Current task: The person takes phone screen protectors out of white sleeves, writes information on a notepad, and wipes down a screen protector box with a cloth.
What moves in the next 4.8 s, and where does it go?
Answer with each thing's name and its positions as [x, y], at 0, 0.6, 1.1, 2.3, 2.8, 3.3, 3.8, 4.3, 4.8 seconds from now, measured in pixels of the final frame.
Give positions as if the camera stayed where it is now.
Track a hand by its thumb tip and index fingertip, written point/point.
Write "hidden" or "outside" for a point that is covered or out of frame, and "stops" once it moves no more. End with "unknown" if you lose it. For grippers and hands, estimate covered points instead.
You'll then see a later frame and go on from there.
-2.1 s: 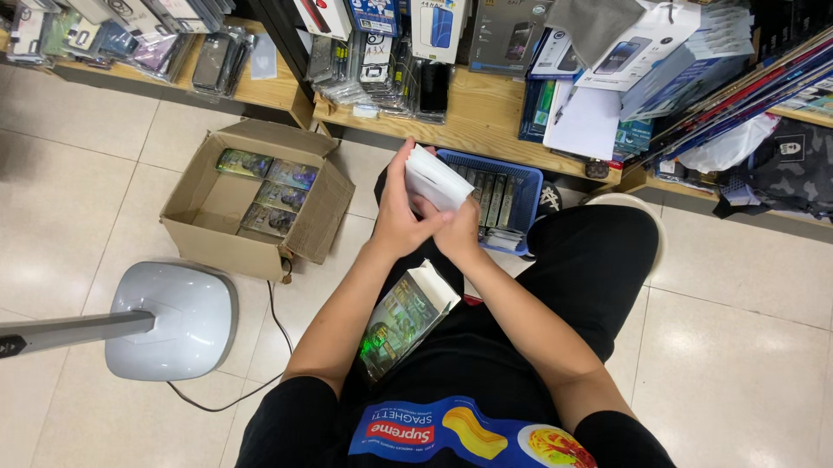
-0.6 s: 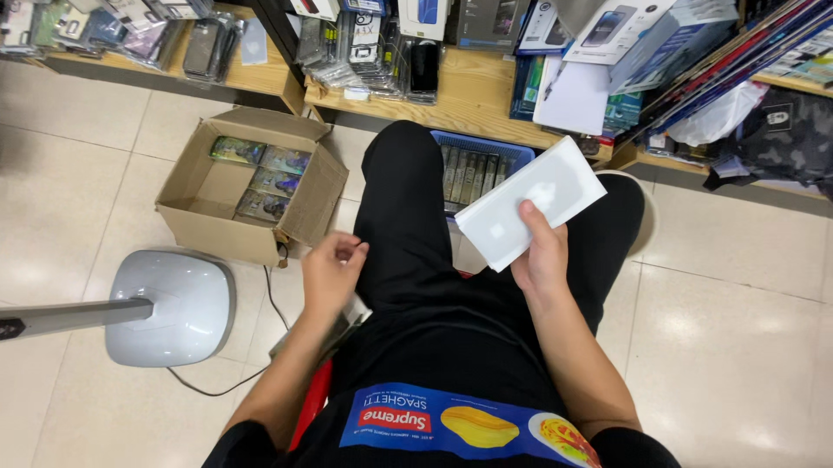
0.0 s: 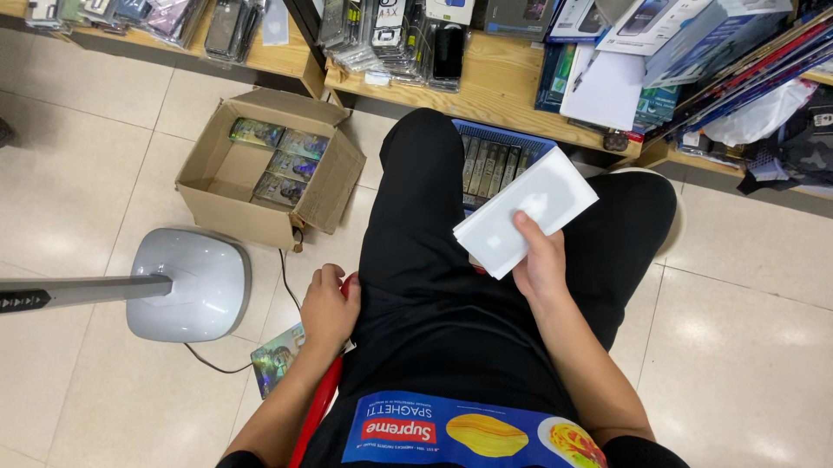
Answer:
stack of white screen protector sleeves: [526, 212] [515, 225] [465, 271] [561, 202] [516, 217] [482, 239] [478, 242] hidden hidden
green holographic screen protector box: [279, 360] [329, 323] [463, 237] [480, 274] [476, 272] [471, 268] [474, 260] [479, 261] [480, 266]
left hand: [355, 287]/[342, 283] [318, 237]/[316, 248] [422, 133]/[414, 143] [476, 257]/[484, 227] [471, 257]/[477, 240] [471, 269]/[479, 242] [458, 254]/[456, 219] [472, 260]/[475, 245] [457, 259]/[475, 253]
right hand: [516, 214]/[522, 204] [513, 230]/[513, 212] [449, 284]/[451, 265] [541, 237]/[552, 198] [507, 249]/[513, 218] [494, 258]/[482, 257] [500, 264]/[502, 250] [498, 266]/[505, 240] [500, 268]/[501, 249]

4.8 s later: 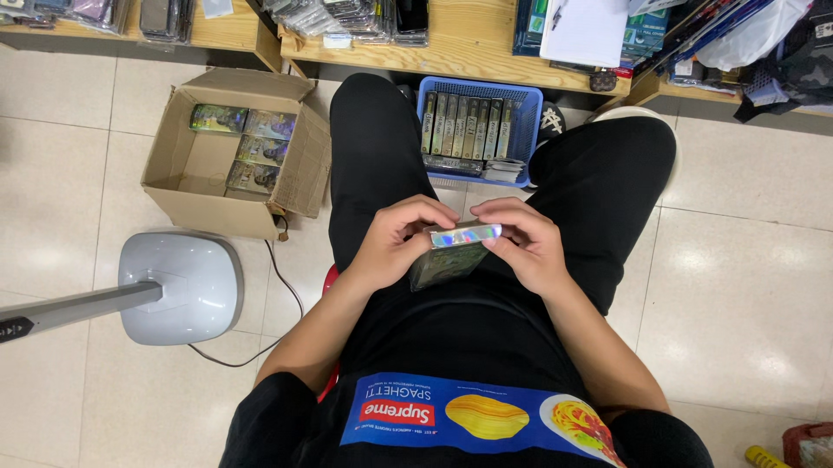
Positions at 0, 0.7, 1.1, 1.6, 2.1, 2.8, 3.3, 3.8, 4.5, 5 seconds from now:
green holographic screen protector box: [452, 256] [451, 254] [447, 250] [413, 209] [363, 183] [360, 183] [363, 183] [372, 168] [351, 163] [351, 163]
white lined notepad: [583, 29] [583, 29] [583, 29] [583, 29] [583, 29] [583, 29] [578, 24] [545, 66] [494, 154] [489, 202]
clear and black pen: [560, 13] [560, 13] [560, 13] [560, 13] [560, 13] [606, 20] [625, 55] [609, 93] [578, 233] [643, 249]
left hand: [436, 238]/[454, 230] [454, 247]/[462, 228] [445, 234]/[456, 224] [400, 181]/[397, 156] [348, 140]/[341, 124] [340, 149]/[332, 133] [338, 150]/[319, 128] [318, 154]/[314, 135] [464, 197]/[439, 136] [467, 224]/[453, 179]
right hand: [484, 241]/[482, 221] [487, 233]/[476, 223] [476, 232]/[468, 218] [489, 157]/[482, 136] [585, 40]/[569, 20] [610, 46]/[623, 36] [585, 66]/[594, 67] [573, 108]/[596, 108] [534, 256]/[558, 242] [702, 271]/[624, 267]

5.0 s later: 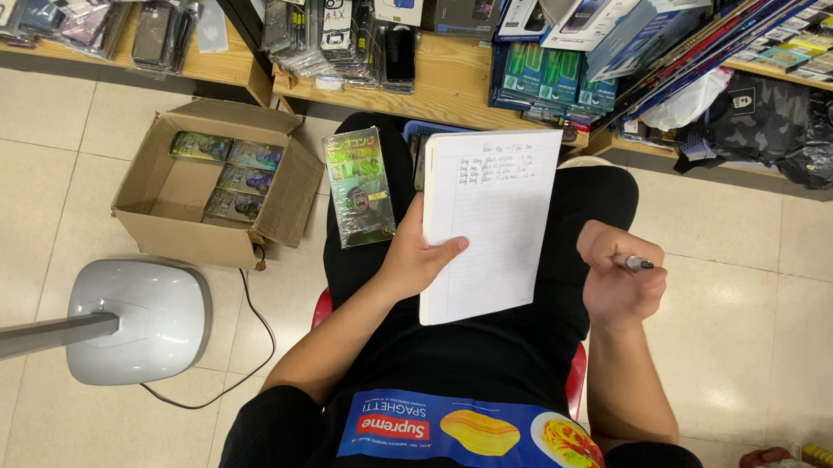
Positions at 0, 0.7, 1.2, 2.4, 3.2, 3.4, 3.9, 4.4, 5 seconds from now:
white lined notepad: [487, 225] [475, 275] [501, 268] [520, 287] stops
clear and black pen: [629, 261] [637, 263] [584, 251] [551, 311] [554, 306] [554, 305] [557, 308] stops
left hand: [468, 244]/[455, 203] [460, 277]/[454, 231] [464, 275]/[436, 198] [473, 310]/[462, 248] [474, 301]/[465, 236] stops
right hand: [676, 280]/[607, 283] [633, 240]/[574, 270] [542, 258]/[557, 248] [506, 270]/[508, 282] [510, 266]/[510, 277] [510, 264]/[510, 278] [511, 263]/[513, 280] stops

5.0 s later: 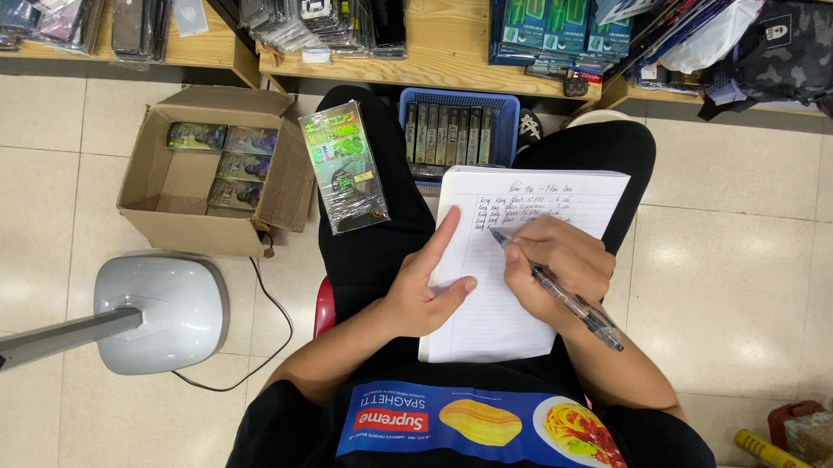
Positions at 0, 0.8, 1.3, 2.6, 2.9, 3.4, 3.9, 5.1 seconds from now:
clear and black pen: [557, 290] [559, 289] [574, 289] [564, 289] [568, 288] [569, 288] [589, 279] [579, 282]
right hand: [507, 243]/[510, 262] [512, 239]/[518, 261] [523, 242]/[531, 267] [521, 237]/[526, 266] [527, 235]/[532, 267] [527, 236]/[531, 264] [542, 237]/[537, 248] [529, 234]/[534, 258]

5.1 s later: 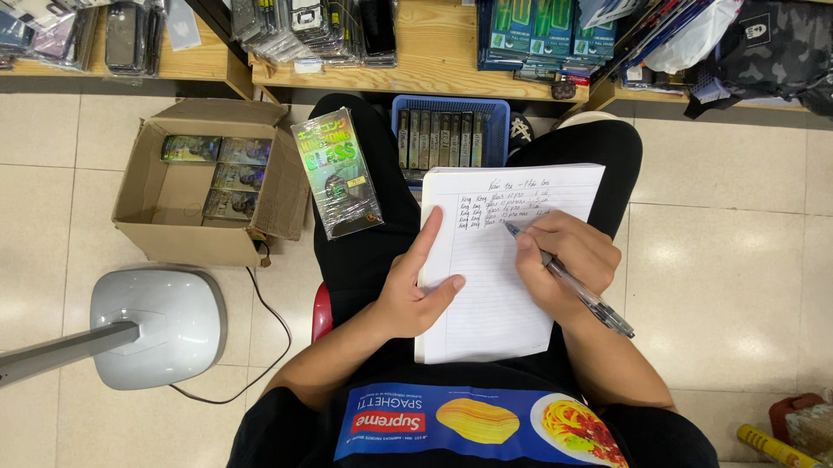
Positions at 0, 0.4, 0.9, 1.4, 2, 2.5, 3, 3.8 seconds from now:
white lined notepad: [501, 263] [502, 262] [498, 262] [496, 261] [495, 262] [497, 261] [496, 261] [469, 226]
clear and black pen: [569, 278] [575, 280] [585, 278] [576, 274] [579, 277] [584, 277] [591, 277] [504, 236]
left hand: [460, 286]/[437, 221] [460, 286]/[436, 221] [459, 284]/[432, 218] [456, 283]/[430, 218] [457, 284]/[431, 219] [458, 283]/[432, 219] [456, 283]/[430, 217] [448, 238]/[409, 171]
right hand: [518, 233]/[525, 256] [527, 231]/[532, 255] [539, 232]/[543, 255] [531, 229]/[532, 250] [535, 226]/[539, 253] [541, 224]/[546, 258] [547, 224]/[550, 257] [486, 208]/[470, 217]

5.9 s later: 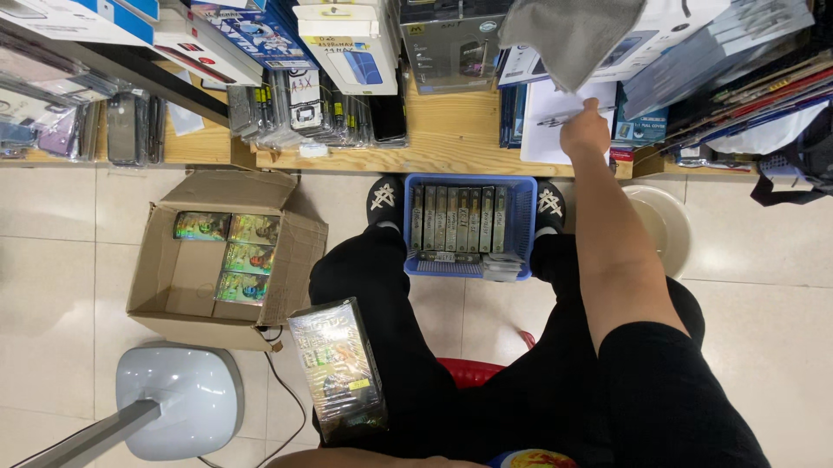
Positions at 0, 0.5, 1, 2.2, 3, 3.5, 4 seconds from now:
green holographic screen protector box: [337, 369] [337, 369] [337, 369] [169, 301] [198, 260] [194, 257] [180, 259]
clear and black pen: [568, 117] [563, 97] stops
right hand: [570, 123]/[587, 104] [578, 115]/[592, 82] [574, 171]/[577, 153] unknown

